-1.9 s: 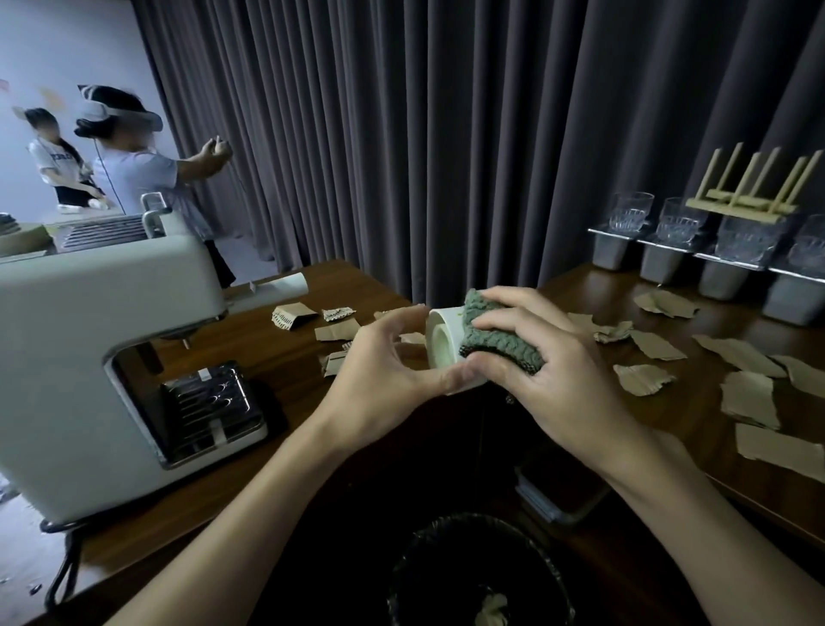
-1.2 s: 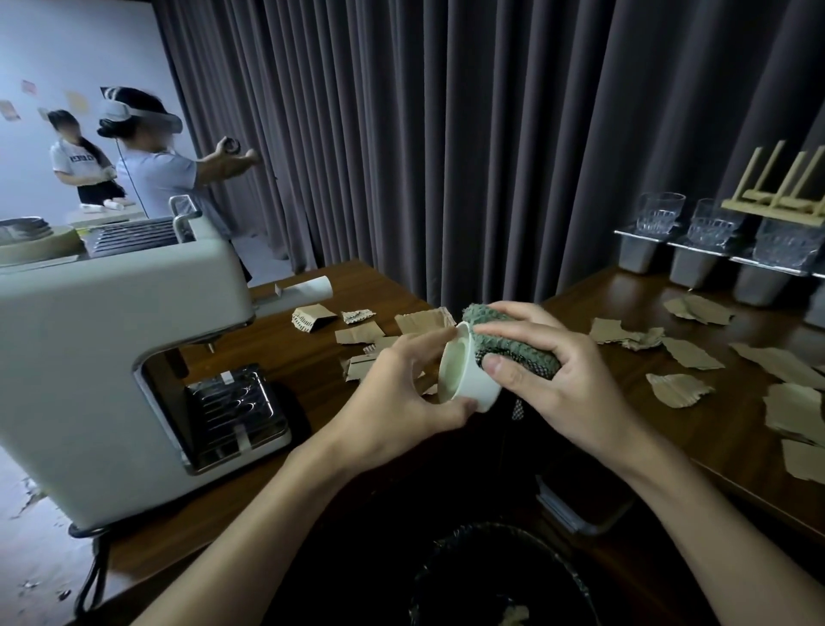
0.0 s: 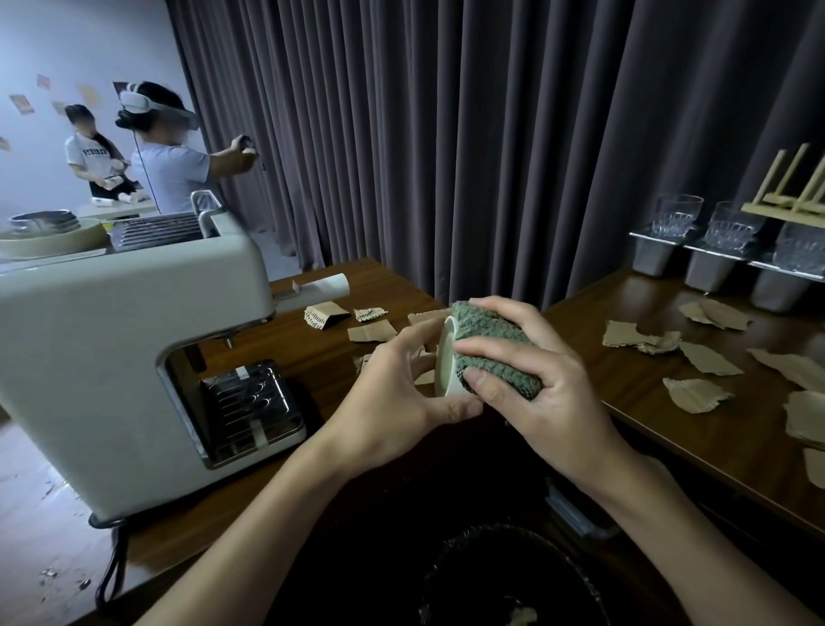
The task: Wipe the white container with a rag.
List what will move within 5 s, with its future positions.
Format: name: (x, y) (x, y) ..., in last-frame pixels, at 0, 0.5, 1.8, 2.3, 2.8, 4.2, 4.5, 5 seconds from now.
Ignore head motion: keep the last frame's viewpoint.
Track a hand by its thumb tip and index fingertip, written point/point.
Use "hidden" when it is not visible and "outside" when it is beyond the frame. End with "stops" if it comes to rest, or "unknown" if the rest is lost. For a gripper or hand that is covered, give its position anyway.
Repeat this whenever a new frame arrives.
white round container: (458, 359) (462, 352) (465, 361) (448, 355) (462, 355) (425, 364) (421, 364) (426, 358)
green knitted rag: (496, 346) (507, 330) (502, 324) (492, 334) (494, 326) (459, 334) (457, 335) (468, 323)
left hand: (485, 407)/(457, 311) (483, 402)/(467, 305) (463, 417)/(453, 309) (471, 394)/(458, 317) (465, 411)/(447, 314) (456, 407)/(405, 331) (455, 404)/(399, 337) (460, 401)/(398, 330)
right hand: (467, 369)/(451, 345) (476, 345)/(468, 312) (475, 332)/(462, 308) (458, 352)/(451, 320) (459, 338)/(454, 308) (446, 327)/(433, 310) (446, 341)/(425, 314) (455, 325)/(433, 306)

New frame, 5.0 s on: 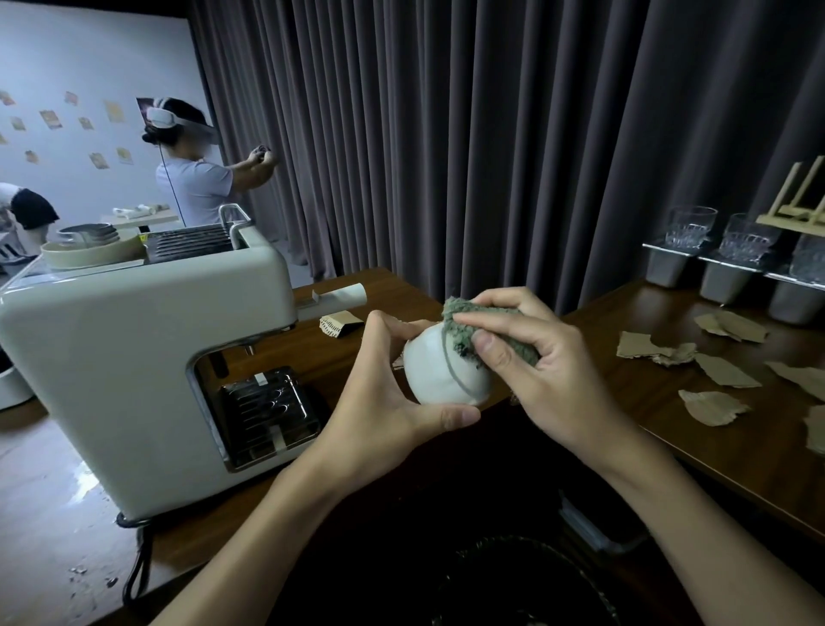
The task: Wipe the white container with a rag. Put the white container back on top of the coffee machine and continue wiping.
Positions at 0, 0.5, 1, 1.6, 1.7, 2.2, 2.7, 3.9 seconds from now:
white round container: (446, 367) (440, 357) (427, 369) (417, 342) (419, 342) (379, 337) (73, 226) (88, 222)
green knitted rag: (487, 333) (488, 330) (458, 340) (478, 335) (472, 338) (436, 325) (244, 260) (183, 240)
left hand: (479, 409)/(419, 339) (475, 402)/(417, 333) (463, 405)/(417, 335) (457, 383)/(398, 315) (460, 384)/(404, 311) (425, 371)/(378, 289) (117, 238)/(59, 187) (114, 232)/(55, 179)
right hand: (475, 334)/(453, 316) (472, 330)/(454, 313) (440, 350)/(419, 336) (458, 339)/(441, 316) (453, 345)/(434, 322) (415, 330)/(395, 310) (215, 259)/(204, 224) (149, 243)/(156, 220)

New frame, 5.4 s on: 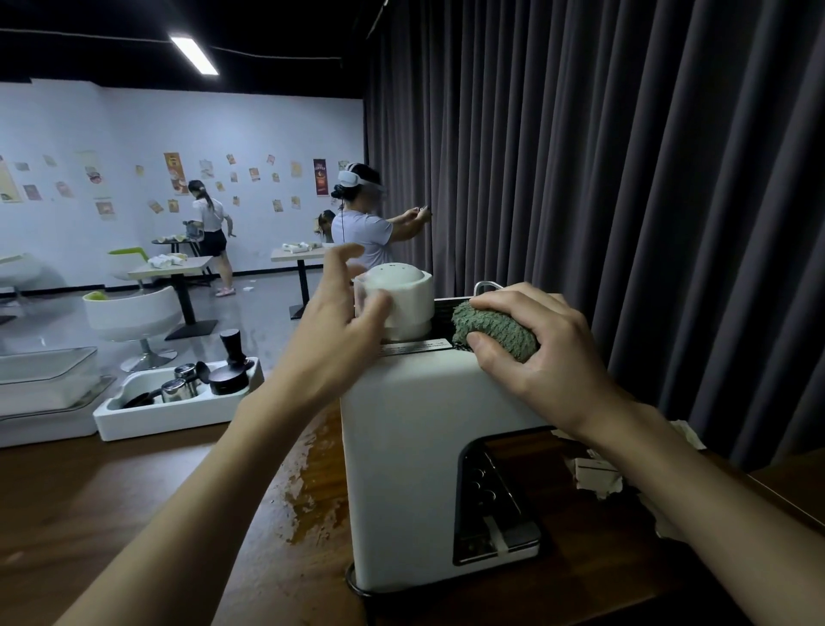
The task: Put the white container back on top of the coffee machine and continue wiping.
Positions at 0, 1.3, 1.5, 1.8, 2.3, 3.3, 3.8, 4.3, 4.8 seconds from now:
green knitted rag: (494, 330) (494, 332) (494, 332) (466, 323) (453, 315) (488, 316) (488, 317) (496, 310) (499, 313)
left hand: (394, 282)/(366, 247) (397, 280)/(373, 253) (380, 278)/(377, 260) (381, 274)/(383, 279) (375, 279)/(382, 284) (412, 296)/(373, 250) (388, 281)/(384, 246) (430, 282)/(380, 240) (425, 281)/(370, 243)
right hand: (471, 333)/(468, 303) (472, 331)/(470, 304) (472, 332)/(470, 303) (443, 334)/(448, 294) (435, 317)/(431, 297) (470, 318)/(475, 290) (472, 319)/(477, 292) (477, 315)/(480, 286) (480, 320)/(481, 291)

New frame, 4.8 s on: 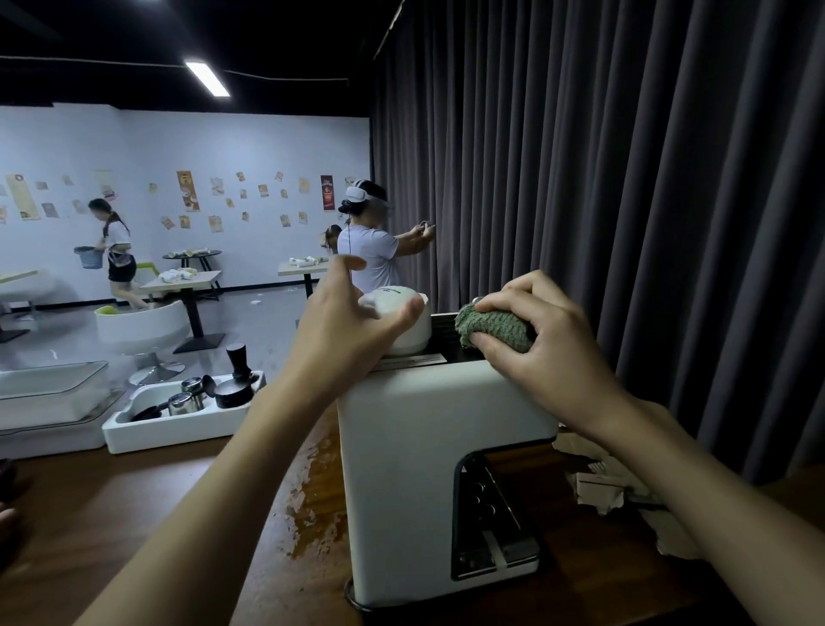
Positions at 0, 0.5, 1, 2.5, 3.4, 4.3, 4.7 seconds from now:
green knitted rag: (494, 329) (492, 329) (502, 316) (459, 318) (449, 314) (455, 318) (474, 355)
left hand: (422, 298)/(370, 262) (431, 297)/(390, 266) (435, 310)/(413, 286) (413, 338)/(413, 288) (406, 354)/(410, 287) (392, 356)/(407, 281) (403, 361)/(409, 280)
right hand: (476, 336)/(475, 307) (473, 337)/(475, 308) (471, 336)/(489, 293) (456, 321)/(445, 299) (438, 315)/(419, 305) (451, 315)/(436, 306) (471, 354)/(451, 332)

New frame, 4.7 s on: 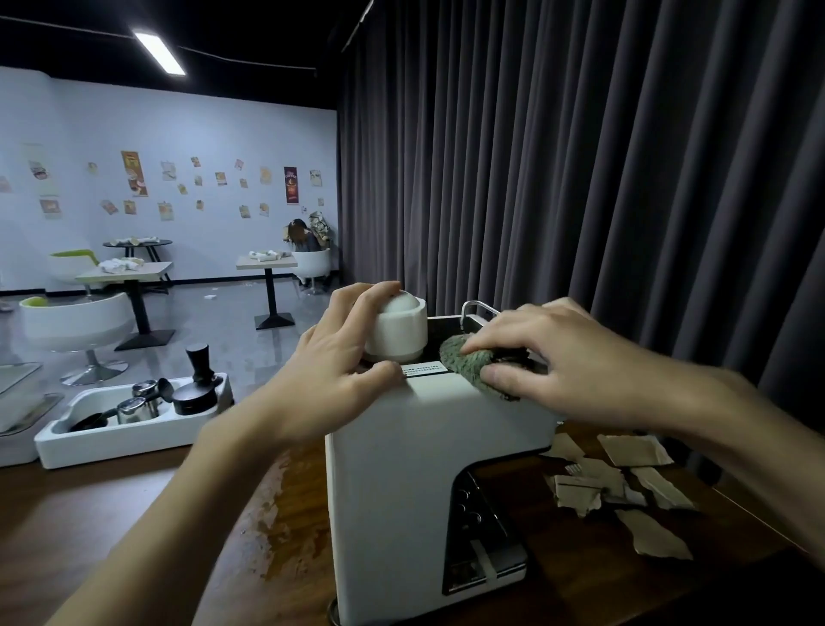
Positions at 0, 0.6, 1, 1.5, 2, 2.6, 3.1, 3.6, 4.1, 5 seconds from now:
white round container: (394, 327) (392, 327) (409, 329) (444, 333) (492, 339) stops
green knitted rag: (477, 363) (477, 339) (477, 323) (500, 330) (511, 327) (537, 334) (560, 377) (439, 404) (401, 358) (415, 357)
white coffee machine: (432, 465) (433, 466) (423, 464) (430, 475) (455, 473) (481, 470) (480, 489) stops
left hand: (405, 369)/(409, 282) (361, 422)/(395, 291) (430, 440)/(426, 289) (482, 439)/(442, 288) (472, 407)/(414, 285) (501, 403)/(427, 309) (484, 418)/(435, 331) (416, 385)/(419, 344) (411, 365)/(390, 301) (427, 362)/(430, 345)
right hand: (475, 362)/(451, 338) (490, 339)/(464, 321) (478, 319)/(460, 298) (488, 330)/(470, 315) (503, 330)/(477, 311) (524, 339)/(496, 321) (540, 392)/(541, 355) (426, 435)/(423, 376) (459, 385)/(444, 333) (507, 405)/(515, 311)

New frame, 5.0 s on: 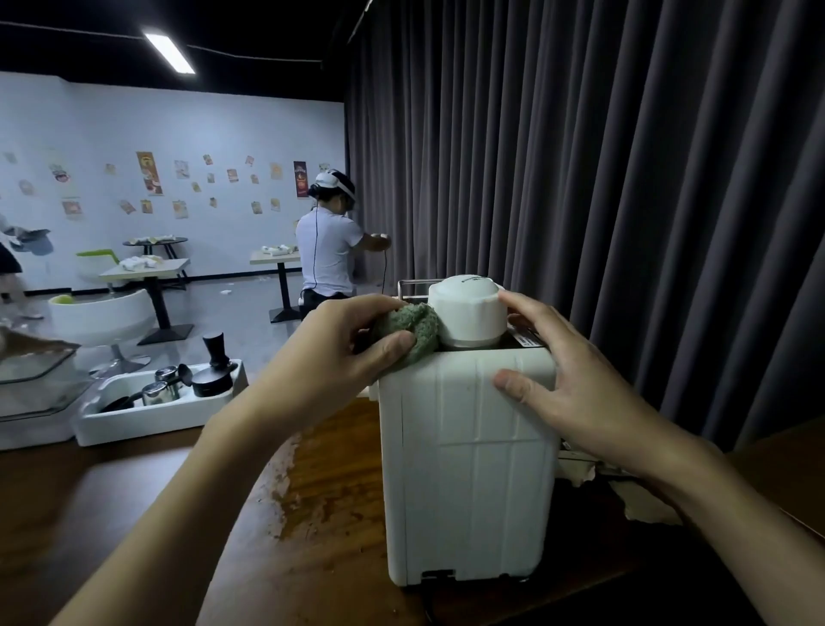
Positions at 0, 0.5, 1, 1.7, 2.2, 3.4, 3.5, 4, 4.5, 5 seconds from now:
green knitted rag: (405, 332) (414, 349) (433, 353) (434, 359) (376, 341) (323, 319) (331, 332) (318, 329) (357, 352) (286, 343)
white coffee machine: (465, 452) (465, 452) (465, 452) (476, 446) (443, 447) (428, 431) (435, 430) (419, 430) (430, 435) (398, 430)
left hand: (415, 335)/(419, 321) (416, 346)/(422, 325) (436, 345)/(431, 321) (440, 365)/(432, 324) (411, 358)/(404, 306) (380, 344)/(336, 285) (388, 354)/(338, 292) (342, 354)/(311, 298) (442, 379)/(364, 307) (353, 365)/(292, 293)
right hand: (489, 374)/(496, 287) (495, 382)/(497, 290) (496, 380)/(496, 289) (506, 309)/(476, 274) (470, 321)/(482, 283) (487, 314)/(495, 261) (486, 313)/(482, 287) (474, 317)/(464, 315) (433, 328)/(422, 333) (369, 325)/(395, 332)

